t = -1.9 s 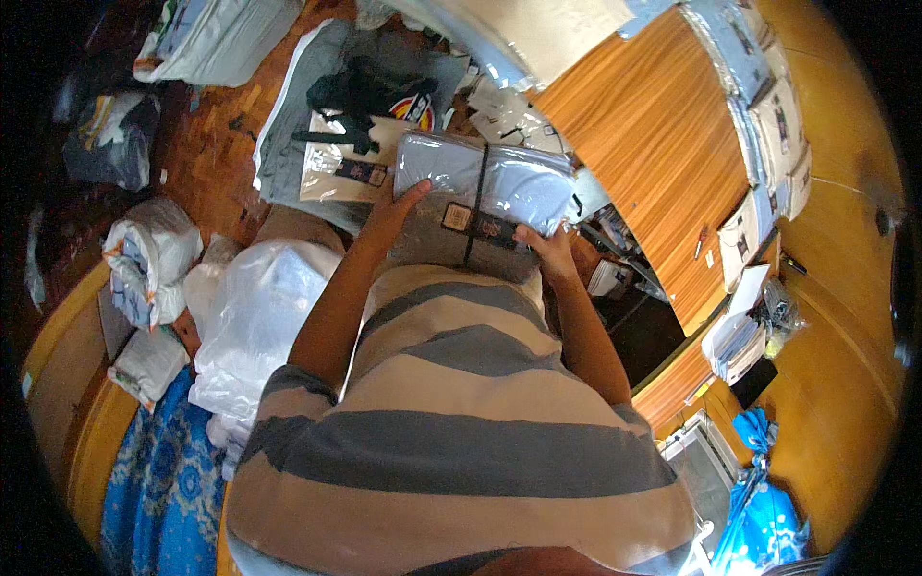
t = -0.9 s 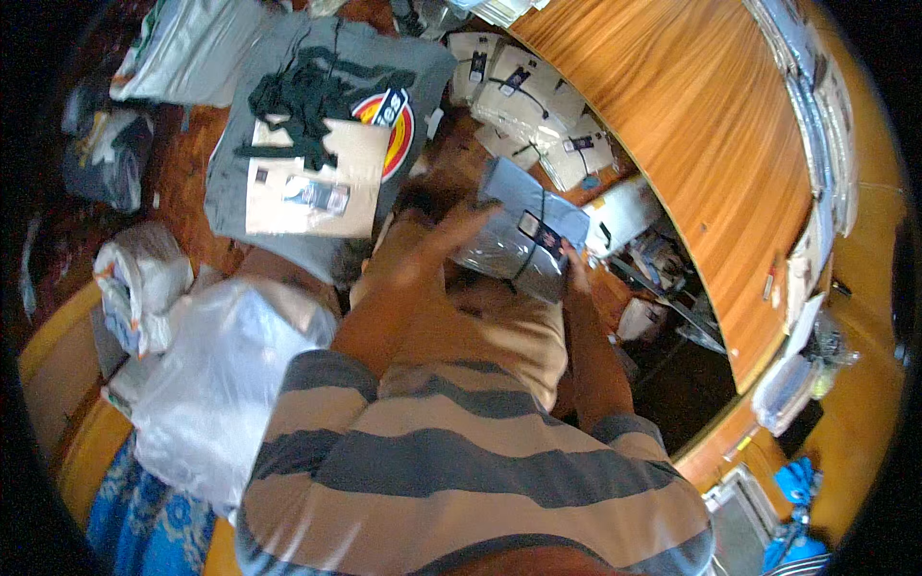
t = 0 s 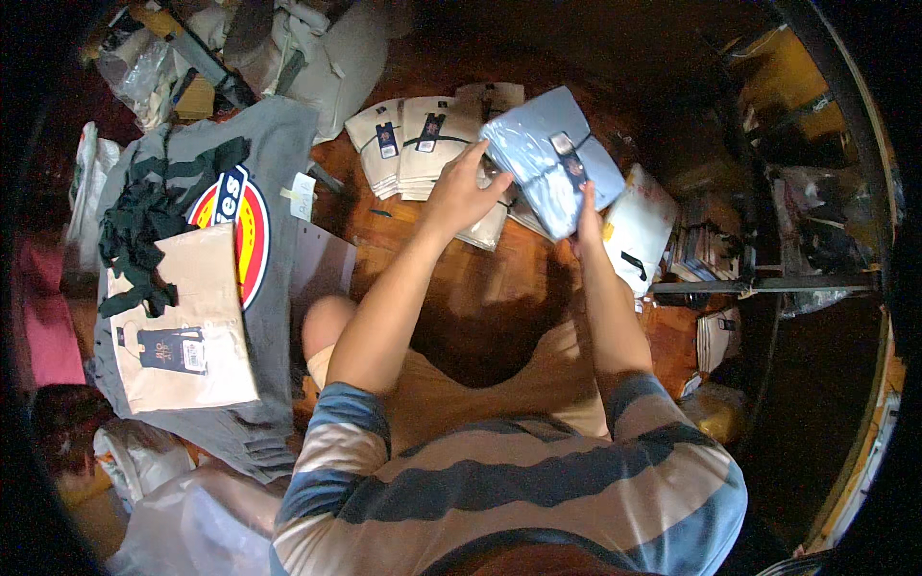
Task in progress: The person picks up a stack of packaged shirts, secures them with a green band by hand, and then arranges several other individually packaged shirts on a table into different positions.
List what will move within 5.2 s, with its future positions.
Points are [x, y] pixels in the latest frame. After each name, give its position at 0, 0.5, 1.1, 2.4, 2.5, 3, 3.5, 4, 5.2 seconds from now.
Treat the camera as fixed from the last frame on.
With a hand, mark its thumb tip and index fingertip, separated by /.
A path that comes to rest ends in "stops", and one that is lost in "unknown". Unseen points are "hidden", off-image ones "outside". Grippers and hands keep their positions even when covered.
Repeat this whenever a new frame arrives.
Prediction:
banded bundle of blue packaged shirts: [555, 161] [517, 136] [517, 136] [517, 136] [517, 136] hidden hidden hidden hidden
left hand: [515, 180]/[493, 147] [488, 272]/[476, 232] unknown
right hand: [587, 188]/[564, 196] [508, 248]/[513, 249] [506, 372]/[504, 355] [647, 441]/[640, 431] [656, 439]/[647, 431] unknown

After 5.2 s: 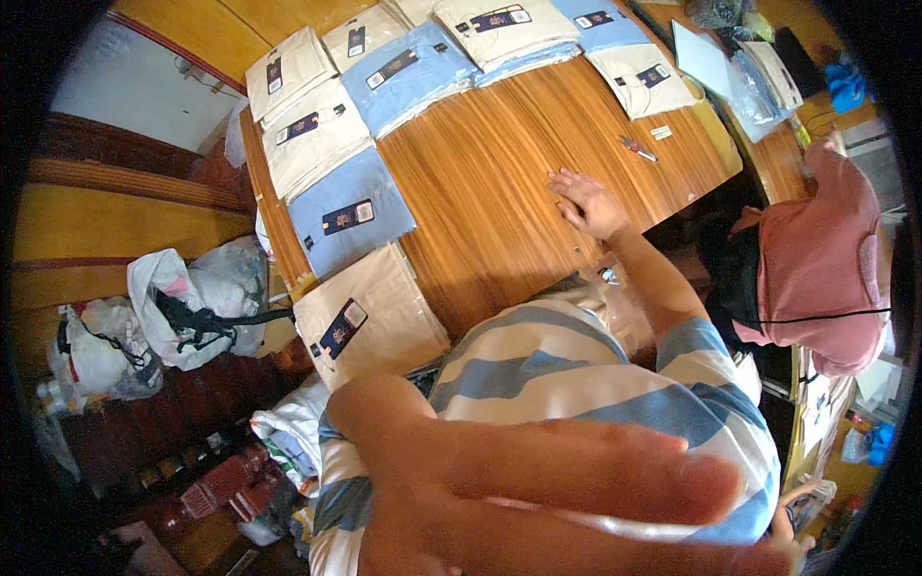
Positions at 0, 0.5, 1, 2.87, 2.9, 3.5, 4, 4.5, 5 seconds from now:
cream packaged shirt: [774, 75] [774, 75] [774, 75] [740, 101] [742, 110] [723, 100] [621, 19] [607, 21] [592, 13]
left hand: outside outside [698, 150]/[699, 91] [562, 141]/[537, 122] [562, 140]/[537, 122] [563, 138]/[536, 122] [557, 144]/[533, 125] [553, 148]/[534, 127] [550, 150]/[533, 130]
right hand: [565, 207]/[556, 187] [564, 208]/[556, 187] [586, 191]/[577, 172] [762, 57]/[764, 47] [765, 67]/[767, 56] [748, 66]/[756, 66] [621, 45]/[622, 47] [628, 37]/[638, 31] [604, 25]/[614, 20]

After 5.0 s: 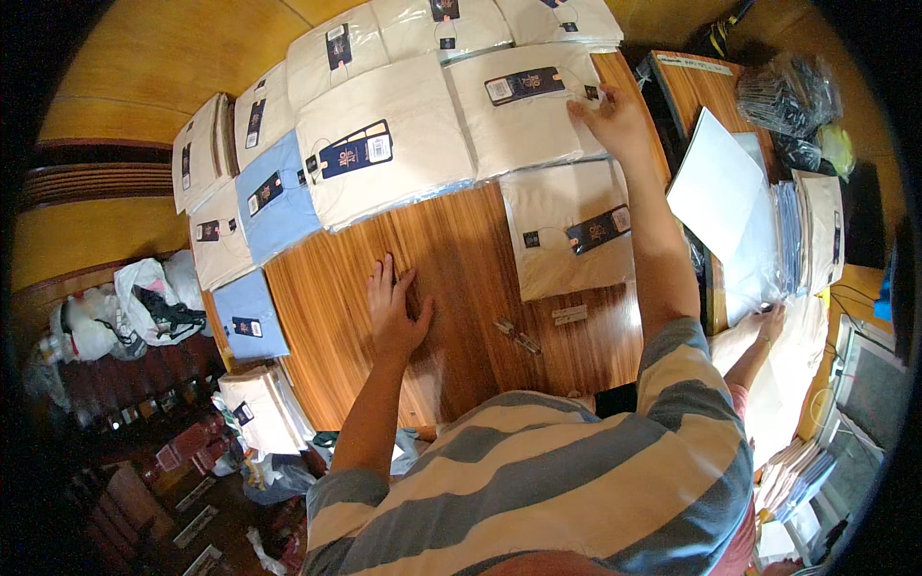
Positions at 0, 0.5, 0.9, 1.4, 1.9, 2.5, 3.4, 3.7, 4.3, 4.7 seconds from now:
cream packaged shirt: [530, 107] [506, 111] [506, 111] [506, 111] [506, 111] hidden hidden hidden hidden hidden
cream packaged shirt: [559, 17] [549, 4] [561, 1] [566, 113] [585, 129] [533, 103] [533, 103] [533, 103] hidden hidden
cream packaged shirt: hidden hidden hidden [552, 6] [552, 6] [552, 6] outside [612, 24] [521, 107] [535, 97]
right hand: [573, 104]/[603, 89] [579, 31]/[607, 33] outside [576, 142]/[584, 156] [629, 142]/[656, 142] [596, 67]/[617, 76] outside [641, 20]/[654, 38] [546, 143]/[589, 123] [590, 100]/[606, 88]

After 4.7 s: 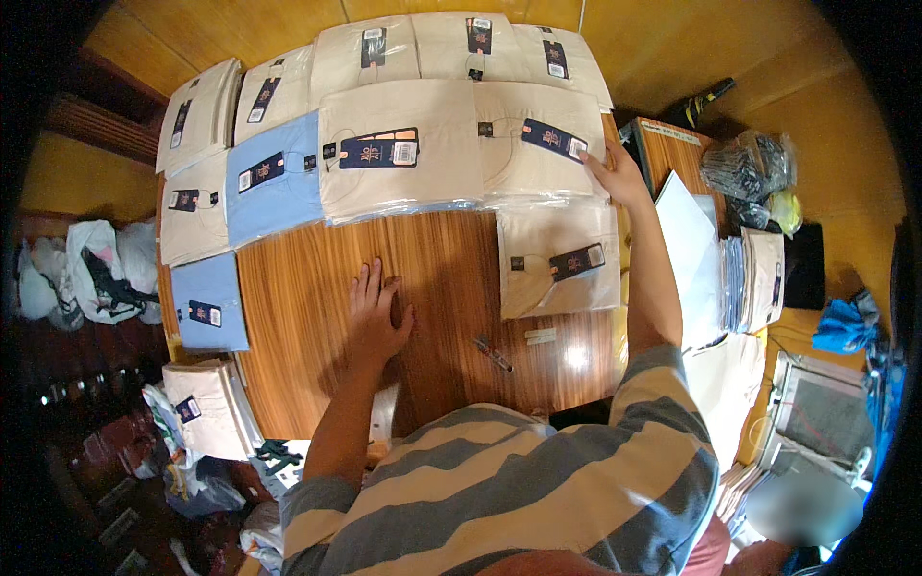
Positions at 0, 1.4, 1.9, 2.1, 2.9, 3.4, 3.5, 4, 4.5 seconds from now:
cream packaged shirt: [559, 60] [652, 230] [303, 342] [215, 328] [200, 308] [209, 307] stops
left hand: [406, 306]/[396, 280] [433, 291]/[415, 265] [301, 344]/[314, 291] [216, 335]/[218, 311] [206, 308]/[180, 286] [432, 300]/[427, 264] [431, 302]/[425, 265] [423, 315]/[423, 277] [421, 318]/[422, 282]
right hand: [584, 153]/[596, 144] [737, 167]/[748, 156] [472, 301]/[510, 259] [321, 279]/[334, 263] [297, 333]/[294, 313] [617, 145]/[617, 143] [623, 103]/[622, 99] [551, 8]/outside [581, 45]/[586, 40]

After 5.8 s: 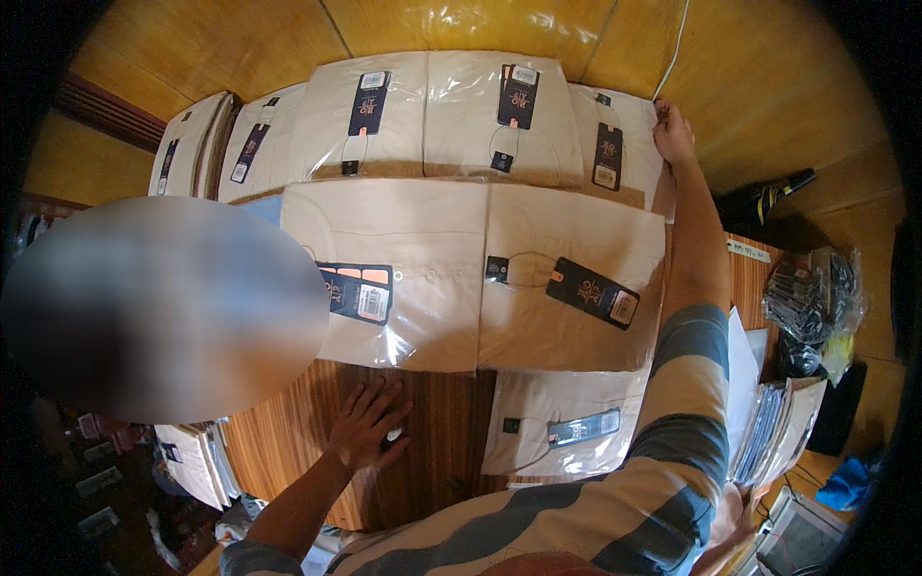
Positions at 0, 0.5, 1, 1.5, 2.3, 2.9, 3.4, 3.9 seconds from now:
cream packaged shirt: [619, 151] [629, 150] [630, 147] [613, 140] [762, 302] [365, 569] [254, 469] [144, 364]
left hand: [404, 436]/[408, 404] [404, 439]/[406, 406] [411, 434]/[413, 402] [417, 426]/[415, 390] [426, 415]/[423, 384] [329, 517]/[365, 473] [220, 488]/[238, 470] [134, 374]/[138, 348]
right hand: [663, 124]/[665, 103] [647, 106]/[650, 94] [652, 151]/[667, 157] [653, 172]/[656, 173] [793, 296]/[804, 283] outside [343, 466]/[355, 444] [220, 379]/[231, 347]

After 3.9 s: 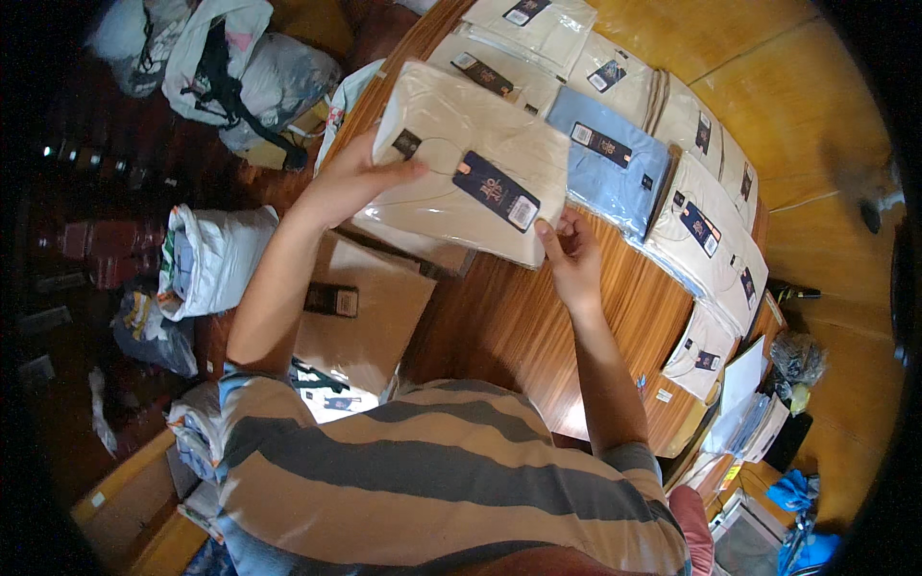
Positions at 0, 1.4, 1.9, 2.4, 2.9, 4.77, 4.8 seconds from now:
cream packaged shirt: [468, 166] [468, 96] [475, 91] stops
cream packaged shirt: [530, 20] [528, 15] outside [447, 97] [376, 157] [420, 204] [418, 204]
left hand: [421, 166]/[422, 139] [422, 114]/[395, 71] [412, 95]/[397, 71] [297, 91]/[383, 118] [270, 138]/[311, 127] [379, 169]/[360, 141] [376, 169]/[356, 143]
right hand: [534, 234]/[549, 210] [527, 64]/[542, 34] [555, 30]/[555, 22] [569, 4]/[556, 5] [488, 174]/[464, 145] [545, 57]/[565, 73] [540, 58]/[561, 73]

